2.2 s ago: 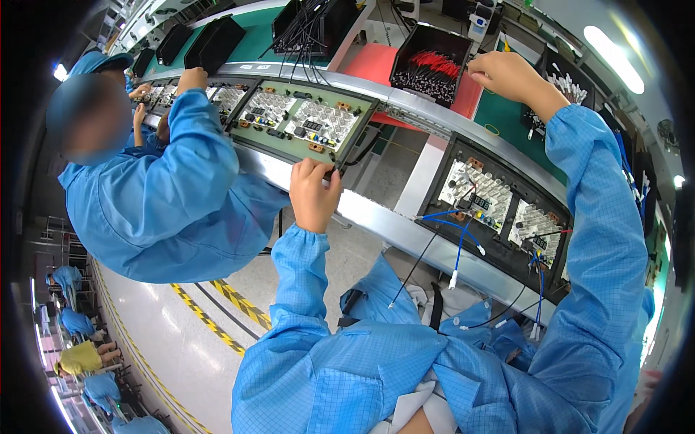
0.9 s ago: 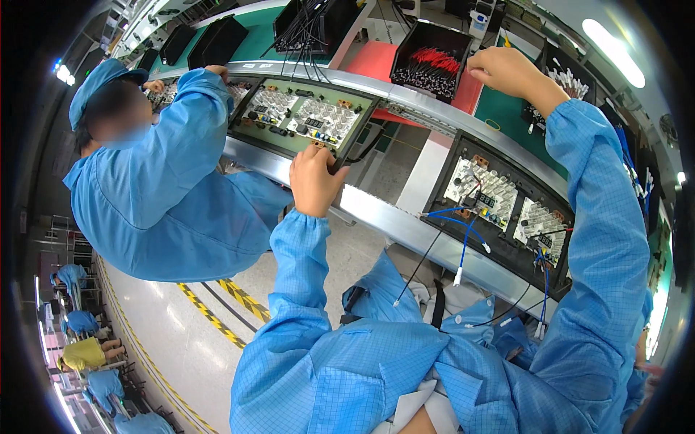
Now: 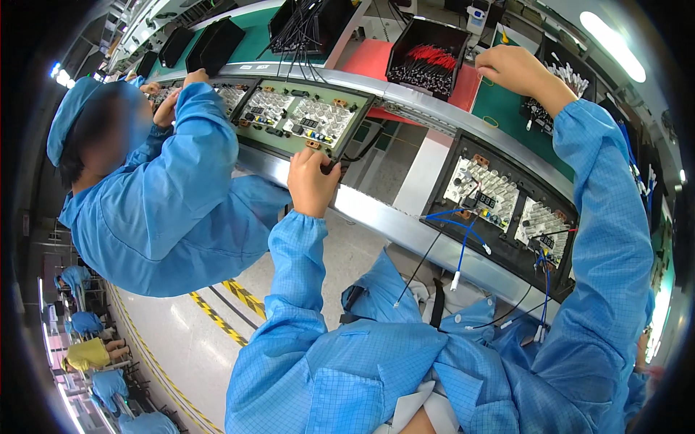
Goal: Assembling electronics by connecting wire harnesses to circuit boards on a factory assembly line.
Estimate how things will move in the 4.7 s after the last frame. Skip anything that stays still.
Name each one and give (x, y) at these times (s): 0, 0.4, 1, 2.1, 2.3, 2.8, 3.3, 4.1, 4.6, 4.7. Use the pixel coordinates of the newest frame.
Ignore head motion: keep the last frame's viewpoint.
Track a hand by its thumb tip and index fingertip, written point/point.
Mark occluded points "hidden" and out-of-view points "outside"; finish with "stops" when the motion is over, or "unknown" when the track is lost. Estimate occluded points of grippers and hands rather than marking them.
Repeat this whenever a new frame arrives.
left hand: (337, 166)/(326, 166) (335, 168)/(324, 169) (338, 169)/(326, 171) (340, 172)/(328, 173) (341, 174)/(329, 175) (350, 184)/(339, 180) (354, 190)/(347, 186) (265, 103)/(268, 92) (255, 21)/(246, 29) (254, 24)/(244, 30)
right hand: (483, 69)/(486, 68) (416, 107)/(396, 105) (375, 114)/(364, 105) (373, 112)/(366, 106) (376, 113)/(369, 106) (395, 112)/(388, 105) (405, 105)/(403, 105) (410, 104)/(408, 107) (418, 106)/(408, 104) (426, 108)/(411, 105)

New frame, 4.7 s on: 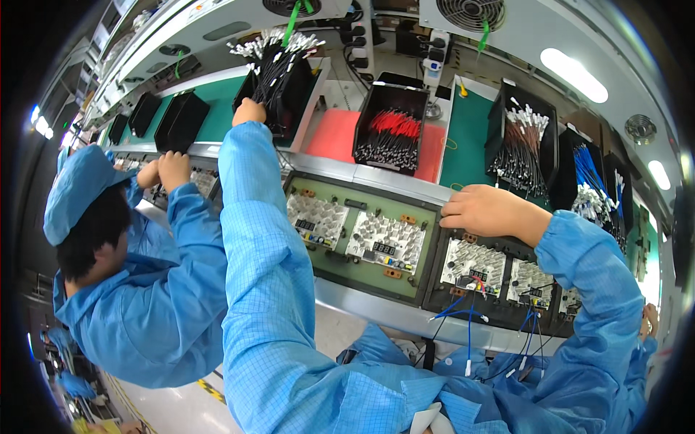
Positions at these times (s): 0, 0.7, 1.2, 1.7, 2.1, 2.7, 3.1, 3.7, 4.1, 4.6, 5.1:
black wire with white connector: hidden (213, 84) (224, 73) (283, 131) (236, 229) (255, 264) (253, 267) (266, 280) (261, 273) (264, 273) (296, 290)
black wire with white connector: hidden hidden hidden (315, 150) (362, 211) (377, 291) (373, 298) (352, 302) (350, 298) (347, 295) (353, 309)
left hand: (265, 100)/(252, 105) (215, 81)/(221, 82) (201, 72)/(206, 66) (311, 136)/(317, 103) (279, 207)/(280, 200) (287, 223)/(291, 217) (290, 224)/(292, 217) (293, 227)/(296, 220) (293, 229)/(293, 220) (293, 230)/(292, 220) (259, 257)/(270, 243)
right hand: (465, 227)/(453, 224) (474, 231)/(468, 228) (422, 173)/(409, 155) (321, 173)/(336, 162) (348, 193)/(349, 190) (389, 228)/(388, 224) (385, 235)/(385, 226) (366, 246)/(363, 240) (371, 248)/(373, 240) (374, 248)/(375, 240) (379, 261)/(372, 260)

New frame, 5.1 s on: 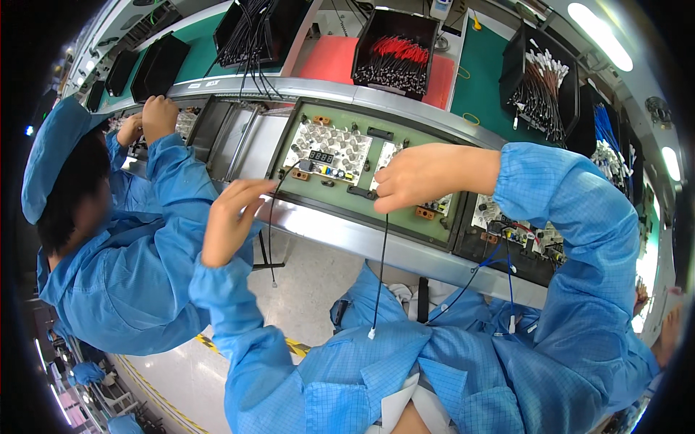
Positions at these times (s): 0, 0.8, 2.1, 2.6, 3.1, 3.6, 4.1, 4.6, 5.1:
red wire with black sleeve: hidden hidden (244, 69) (252, 151) (261, 157) (259, 154) (272, 163) stops
red wire with black sleeve: hidden hidden hidden hidden (440, 60) (438, 68) (442, 97) (428, 157) (420, 149)
left hand: (259, 200)/(271, 183) (377, 59)/(373, 58) (273, 91)/(279, 93) (279, 148)/(281, 147) (286, 153)/(292, 148) (285, 156)/(290, 152) (292, 157)/(296, 152) (292, 157)/(297, 152) (296, 161)/(299, 153)
right hand: (402, 198)/(395, 197) (403, 64)/(413, 56) (415, 57)/(426, 51) (425, 55)/(429, 50) (444, 99)/(451, 101) (443, 115)/(446, 115) (427, 147)/(432, 144) (411, 182)/(412, 178) (408, 184)/(411, 177)

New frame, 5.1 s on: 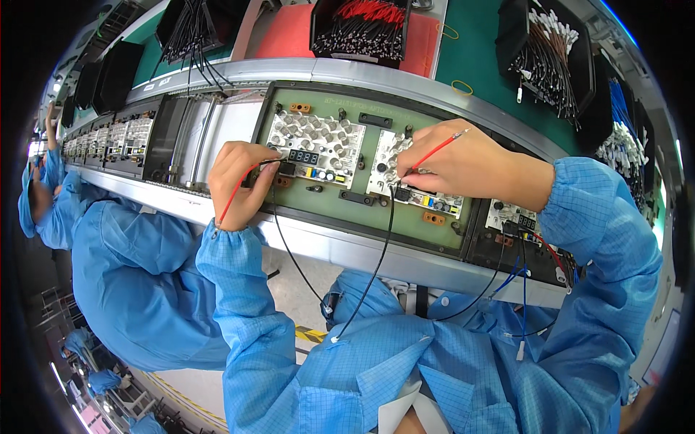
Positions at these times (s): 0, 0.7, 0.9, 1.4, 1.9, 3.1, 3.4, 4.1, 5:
red wire with black sleeve: (432, 151) (480, 238) stops
brown wire with white connector: hidden hidden hidden hidden (575, 39) (229, 120) (242, 123) (259, 129) (272, 131)
brown wire with white connector: hidden hidden hidden hidden (584, 58) (606, 156) (615, 150) (600, 119) (590, 119)
left hand: (273, 163)/(274, 154) (246, 178)/(251, 153) (233, 164)/(240, 145) (217, 158)/(225, 144) (149, 223)/(150, 210) (267, 134)/(268, 129) (286, 149)/(288, 143) (289, 153)/(294, 146) (292, 153)/(296, 145)
right hand: (412, 184)/(415, 175) (477, 101)/(476, 92) (549, 24)/(559, 28) (537, 25)/(541, 28) (556, 20)/(566, 40) (592, 135)/(583, 136) (578, 143)/(574, 144) (570, 117)/(565, 121) (563, 114)/(557, 115)

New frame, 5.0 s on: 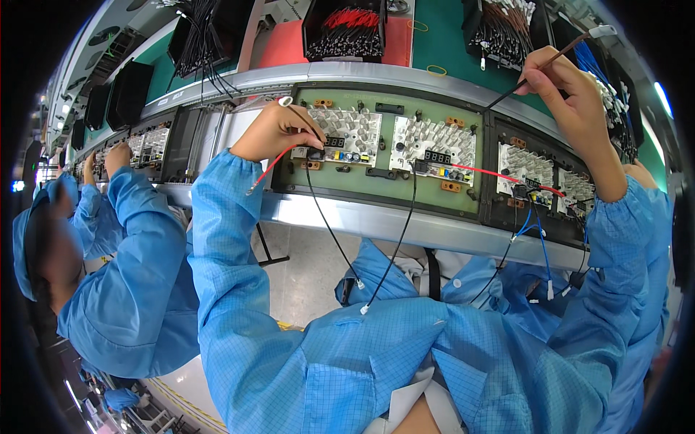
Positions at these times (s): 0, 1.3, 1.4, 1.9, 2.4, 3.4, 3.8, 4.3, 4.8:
brown wire with white connector: (304, 119) (280, 139) (280, 130) stops
brown wire with white connector: (545, 65) (492, 145) (492, 148) (481, 156) (482, 151) (434, 207) (459, 210) stops
left hand: (318, 146)/(320, 139) (307, 157)/(321, 141) (296, 143)/(310, 129) (211, 94)/(223, 86) (207, 93)/(217, 86) (214, 94)/(224, 88) (217, 99)/(226, 96) (174, 162)/(189, 155) (151, 199)/(168, 188)
right hand: (532, 74)/(530, 79) (472, 154)/(463, 149) (471, 156)/(461, 150) (469, 161)/(458, 153) (458, 167)/(450, 159) (434, 178)/(426, 173) (499, 97)/(496, 91) (573, 44)/(579, 49) (588, 32)/(587, 33)

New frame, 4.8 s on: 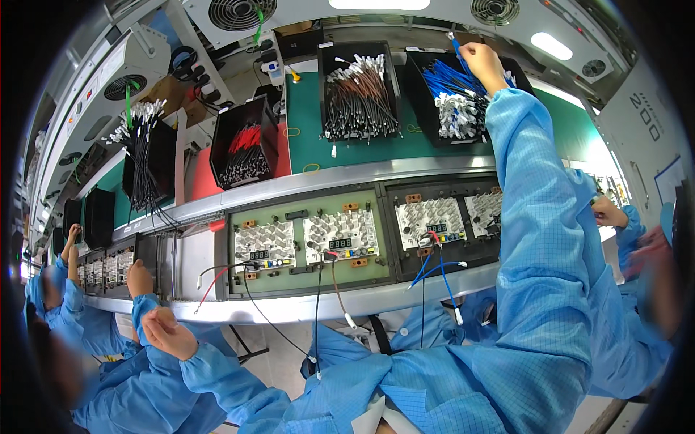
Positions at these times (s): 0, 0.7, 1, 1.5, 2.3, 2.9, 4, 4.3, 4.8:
blue branched wire harness: (462, 56) (460, 4) (368, 39) (282, 323) (253, 290) (244, 278) (238, 263) stops
blue branched wire harness: hidden hidden hidden (254, 364) (456, 356) (456, 342) (437, 312) (434, 307) (391, 268)
left hand: (146, 319)/(156, 310) (146, 333)/(155, 311) (233, 140)/(249, 104) (288, 294)/(291, 281) (258, 275)/(253, 270) (256, 263)/(255, 258) (256, 257)/(254, 253) stops
right hand: (459, 48)/(460, 49) outside outside (258, 373)/(228, 355) (433, 365)/(435, 347) (430, 350)/(421, 335) (409, 309)/(412, 304) (416, 295)/(423, 293) (372, 255)/(366, 255)

